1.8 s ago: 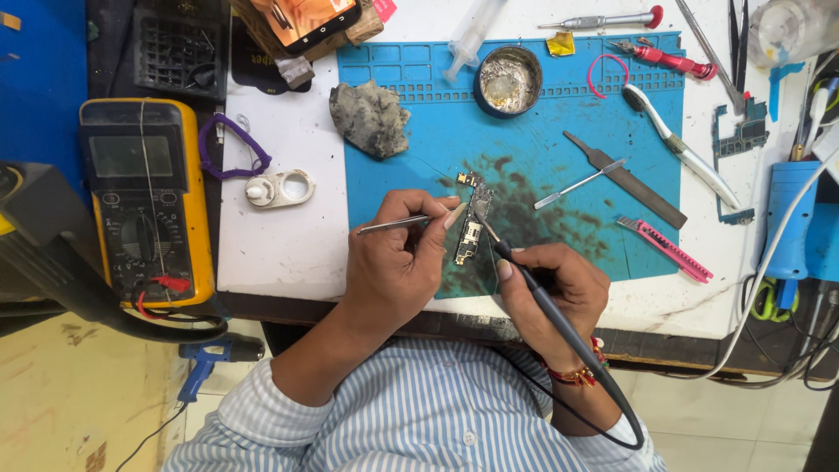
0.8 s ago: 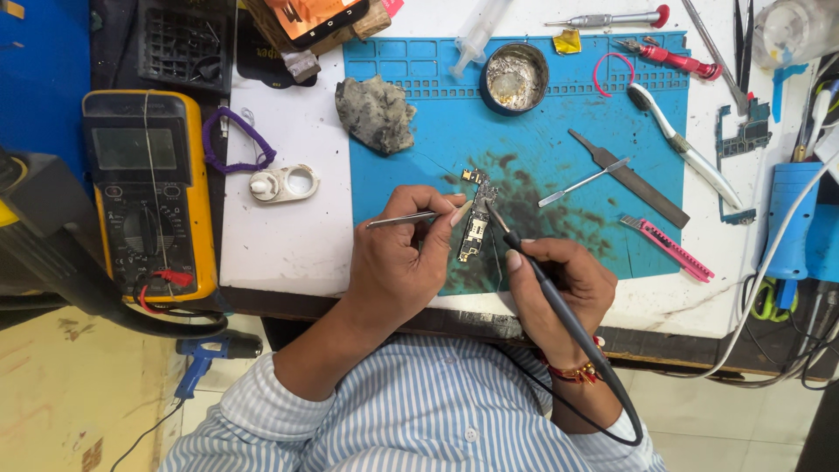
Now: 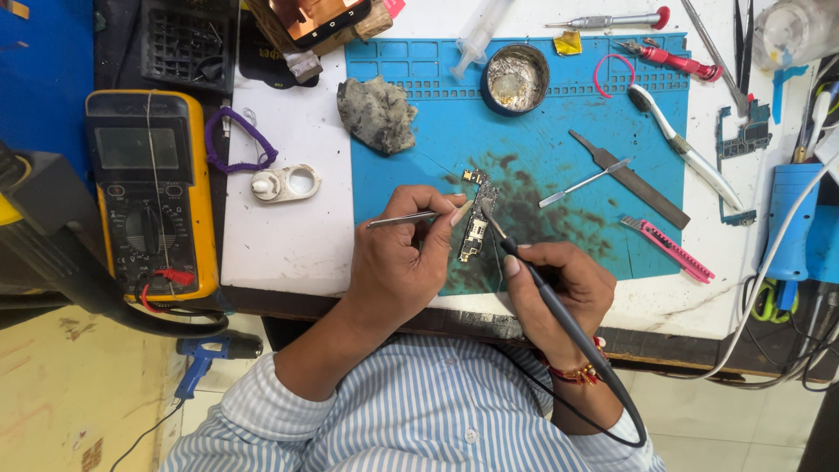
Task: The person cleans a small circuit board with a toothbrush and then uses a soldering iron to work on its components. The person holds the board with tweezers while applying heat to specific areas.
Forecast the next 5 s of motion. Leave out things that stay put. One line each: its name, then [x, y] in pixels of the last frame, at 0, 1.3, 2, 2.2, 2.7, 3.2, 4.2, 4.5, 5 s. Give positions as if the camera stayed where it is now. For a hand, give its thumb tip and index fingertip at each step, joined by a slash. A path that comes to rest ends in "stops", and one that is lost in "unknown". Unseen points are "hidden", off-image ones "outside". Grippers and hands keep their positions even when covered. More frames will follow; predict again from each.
black soldering iron: [556, 305] [553, 304] [550, 301] [553, 302] [561, 302] [563, 300] [648, 157] [637, 185] [555, 315]
metal tweezers: [412, 218] [411, 216] [410, 216] [411, 216] [409, 223] [404, 149] stops
left hand: [455, 213]/[443, 208] [455, 211]/[443, 207] [455, 211]/[443, 208] [455, 210]/[443, 207] [448, 213]/[437, 204] [360, 189]/[388, 155] [465, 252]/[457, 213] stops
right hand: [516, 257]/[526, 249] [511, 258]/[522, 247] [513, 254]/[524, 243] [514, 252]/[525, 242] [524, 251]/[536, 240] [528, 249]/[542, 236] [558, 115]/[564, 111] [573, 137]/[582, 134] [514, 267]/[529, 258]

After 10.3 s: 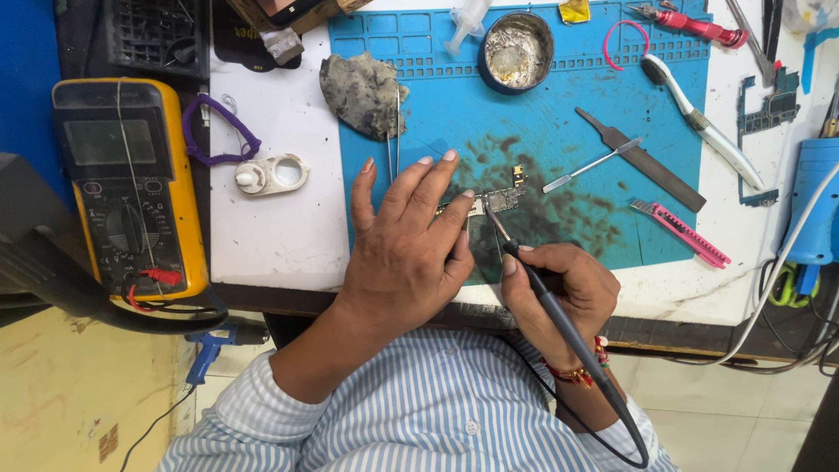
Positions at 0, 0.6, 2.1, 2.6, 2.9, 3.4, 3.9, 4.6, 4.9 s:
black soldering iron: [554, 311] [532, 264] [563, 300] stops
small circuit board: [485, 202] [486, 205] hidden hidden [472, 193] stops
right hand: [515, 259]/[528, 254] [510, 230]/[525, 190] [503, 245]/[518, 238] [503, 244]/[517, 238] [503, 244]/[517, 237] [507, 244]/[522, 237] [505, 243]/[516, 236] stops

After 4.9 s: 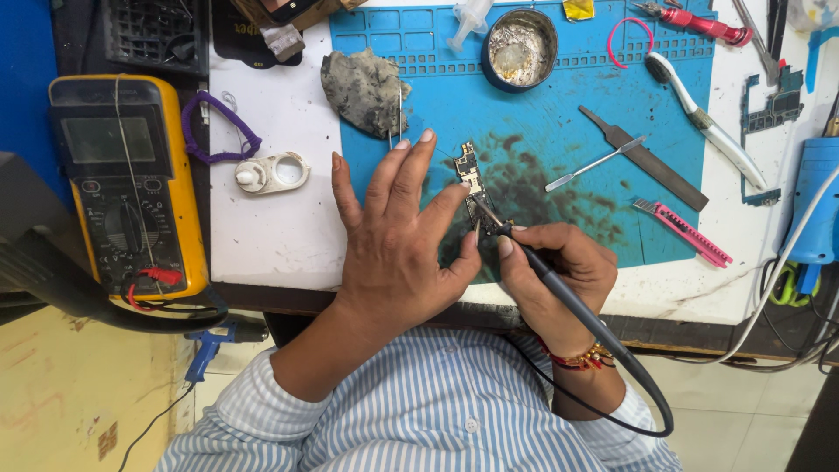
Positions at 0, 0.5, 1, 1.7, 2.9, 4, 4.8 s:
left hand: [472, 236]/[455, 194] [473, 237]/[456, 193] [473, 237]/[456, 192] [489, 241]/[450, 187] [468, 238]/[451, 196] stops
right hand: [507, 241]/[517, 233] [507, 240]/[517, 232] [507, 240]/[517, 232] [526, 239]/[540, 230] [508, 240]/[525, 231] stops

